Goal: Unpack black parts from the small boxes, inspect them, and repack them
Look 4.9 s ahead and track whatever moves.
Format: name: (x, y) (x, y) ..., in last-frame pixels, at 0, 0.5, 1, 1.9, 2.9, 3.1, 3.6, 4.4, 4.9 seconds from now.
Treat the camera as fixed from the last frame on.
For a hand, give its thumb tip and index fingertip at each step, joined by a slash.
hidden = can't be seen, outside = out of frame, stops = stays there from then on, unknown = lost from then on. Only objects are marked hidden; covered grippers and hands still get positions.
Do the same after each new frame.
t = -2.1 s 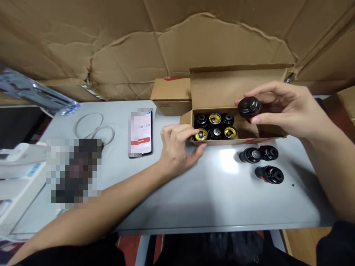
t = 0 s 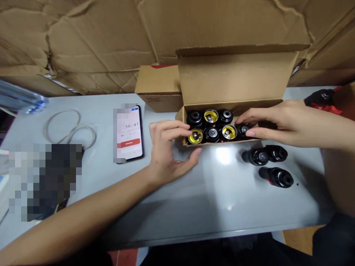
black lamp socket with red switch: (256, 156) (243, 163) (232, 169) (272, 124) (261, 103) (261, 102) (265, 106) (259, 111) (253, 104)
left hand: (195, 145)/(191, 134) (196, 144)/(190, 131) (198, 152)/(191, 134) (199, 154)/(200, 137) (188, 138)/(183, 134) (188, 138)/(184, 134) (189, 138)/(184, 130) (188, 140)/(187, 133) (191, 141)/(185, 125)

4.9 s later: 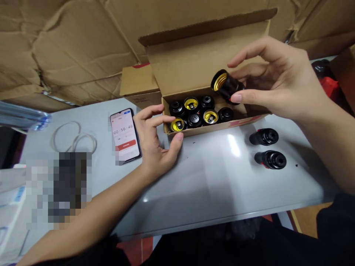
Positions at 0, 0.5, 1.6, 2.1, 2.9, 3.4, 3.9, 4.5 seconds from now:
black lamp socket with red switch: (228, 86) (240, 86) (227, 95) (222, 98) stops
black lamp socket with red switch: (264, 137) (264, 137) (264, 137) (264, 137) (234, 146) (206, 157) (209, 143) (245, 68)
left hand: (180, 135)/(172, 120) (180, 136)/(171, 120) (182, 136)/(174, 118) (183, 136)/(175, 118) (192, 151)/(185, 132) (200, 161)/(199, 149) (188, 195)/(197, 162) (176, 151)/(176, 132)
right hand: (224, 111)/(230, 69) (229, 106)/(238, 64) (228, 104)/(219, 89) (233, 101)/(223, 95) (250, 147)/(236, 149) (187, 156)/(203, 150) (206, 158)/(183, 144) (237, 59)/(242, 71)

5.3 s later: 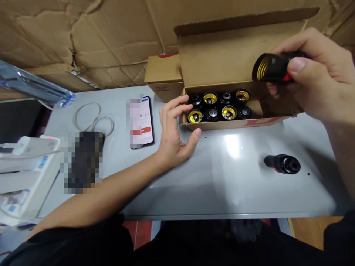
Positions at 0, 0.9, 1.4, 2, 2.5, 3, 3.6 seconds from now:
black lamp socket with red switch: (277, 68) (276, 73) (270, 80) (267, 84) (269, 81) (277, 83) (269, 98)
right hand: (286, 69)/(267, 63) (275, 81)/(256, 70) (275, 78)/(252, 72) (262, 98)/(249, 72) (261, 100)/(249, 71) (278, 82)/(254, 73) (267, 108)/(265, 94)

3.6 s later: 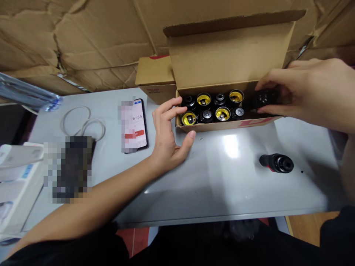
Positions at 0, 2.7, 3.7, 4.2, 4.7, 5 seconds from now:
black lamp socket with red switch: (263, 98) hidden (252, 98) stops
black lamp socket with red switch: (277, 163) (255, 88) (267, 72) (273, 73) (268, 88) (273, 83)
left hand: (197, 137)/(185, 110) (200, 136)/(187, 110) (196, 136)/(187, 112) (198, 137)/(185, 110) (183, 133)/(170, 99) (184, 130)/(173, 99)
right hand: (261, 108)/(259, 95) (236, 117)/(248, 62) (251, 103)/(270, 52) (253, 100)/(280, 42) (258, 111)/(260, 77) (261, 107)/(258, 60)

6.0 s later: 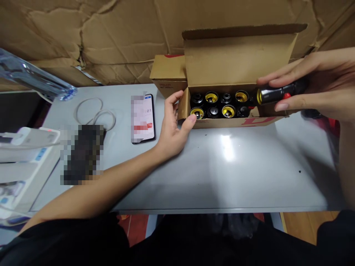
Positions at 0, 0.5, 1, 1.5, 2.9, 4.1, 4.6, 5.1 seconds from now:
black lamp socket with red switch: (282, 92) (282, 88) (285, 76) (277, 75) (263, 106) hidden (273, 93) (279, 89)
left hand: (192, 123)/(181, 93) (194, 121)/(182, 93) (193, 122)/(183, 94) (192, 122)/(184, 93) (191, 121)/(184, 94) (194, 122)/(182, 93) (198, 124)/(177, 91) (198, 135)/(161, 80)
right hand: (271, 118)/(273, 82) (264, 102)/(266, 76) (253, 97)/(265, 64) (255, 94)/(259, 70) (275, 103)/(272, 102) unknown

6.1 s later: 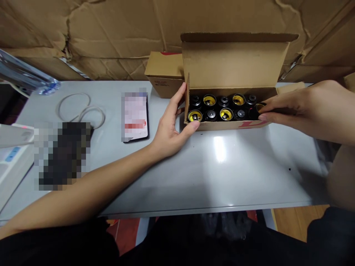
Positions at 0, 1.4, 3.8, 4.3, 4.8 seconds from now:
left hand: (197, 134)/(187, 86) (195, 135)/(186, 86) (195, 137)/(180, 92) (195, 133)/(193, 104) (195, 130)/(202, 109)

